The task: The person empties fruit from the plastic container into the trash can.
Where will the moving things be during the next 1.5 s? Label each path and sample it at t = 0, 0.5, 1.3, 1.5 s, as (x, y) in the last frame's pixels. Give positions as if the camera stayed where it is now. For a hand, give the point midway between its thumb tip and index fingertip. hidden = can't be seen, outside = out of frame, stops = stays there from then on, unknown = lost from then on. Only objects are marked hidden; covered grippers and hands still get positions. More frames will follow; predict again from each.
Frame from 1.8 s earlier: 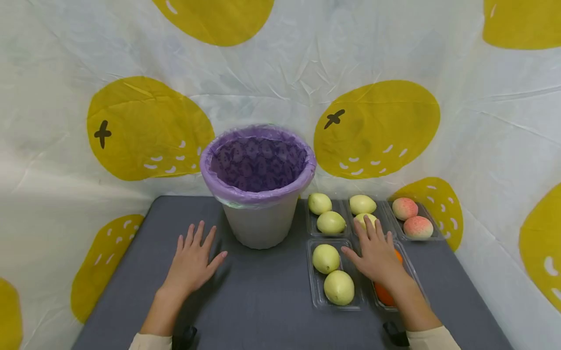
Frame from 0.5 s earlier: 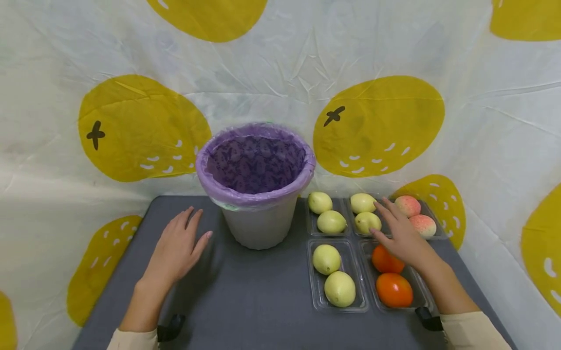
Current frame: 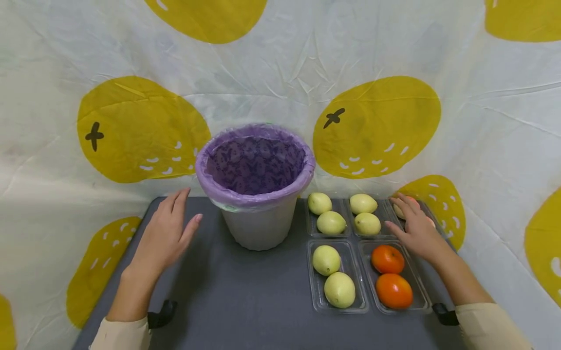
left hand: (198, 203) (196, 176) (204, 147) (205, 148)
right hand: (396, 211) (420, 203) (440, 199) (443, 197)

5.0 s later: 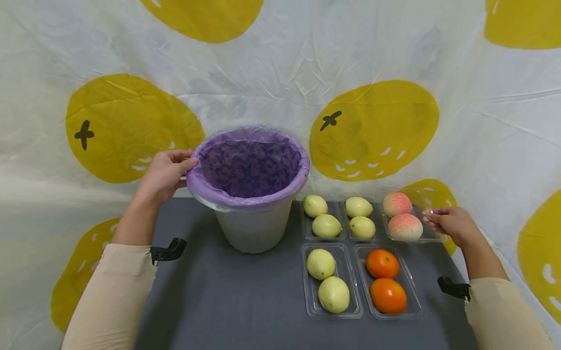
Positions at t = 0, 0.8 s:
clear plastic container: (407, 219) (385, 212)
pink peach: (397, 204) (376, 197)
pink peach: (405, 227) (384, 221)
right hand: (430, 216) (410, 208)

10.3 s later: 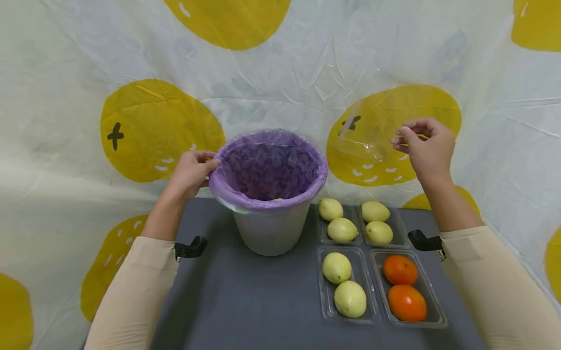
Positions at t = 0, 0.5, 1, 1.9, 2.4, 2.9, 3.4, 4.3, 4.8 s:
clear plastic container: (374, 119) (412, 155) (429, 187) (432, 217) (431, 226) (429, 233) (425, 236) stops
right hand: (408, 127) (440, 166) (456, 191) (465, 213) unknown

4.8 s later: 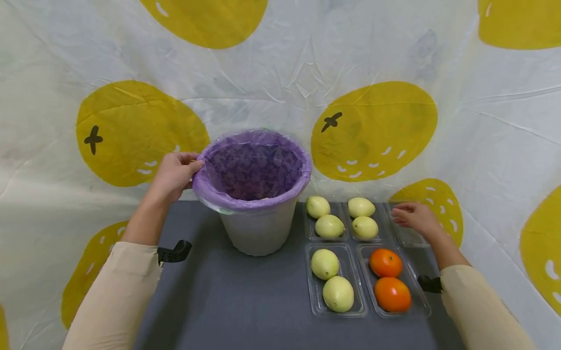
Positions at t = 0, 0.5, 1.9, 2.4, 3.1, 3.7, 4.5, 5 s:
clear plastic container: (366, 223) (366, 223) (366, 222) (369, 221) (373, 215) (369, 206) (362, 177) (352, 158)
pale yellow lemon: (361, 208) (361, 208) (361, 208) (364, 208) (367, 201) (361, 191) (354, 163) (343, 144)
pale yellow lemon: (365, 227) (365, 227) (364, 229) (368, 228) (372, 222) (368, 215) (364, 189) (353, 170)
right hand: (399, 209) (394, 210) (390, 220) (394, 218) (399, 211) (393, 201) (391, 172) (381, 151)

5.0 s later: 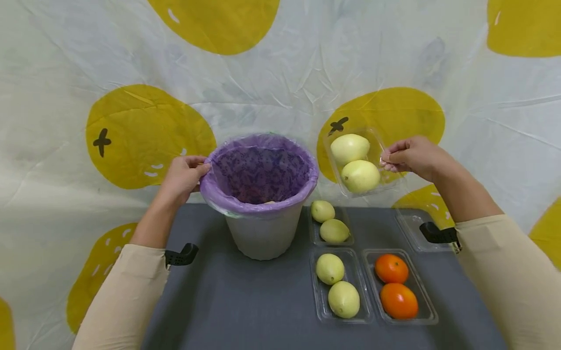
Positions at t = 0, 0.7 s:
clear plastic container: (359, 163) (337, 131)
pale yellow lemon: (350, 149) (328, 116)
pale yellow lemon: (360, 176) (336, 145)
right hand: (389, 157) (366, 125)

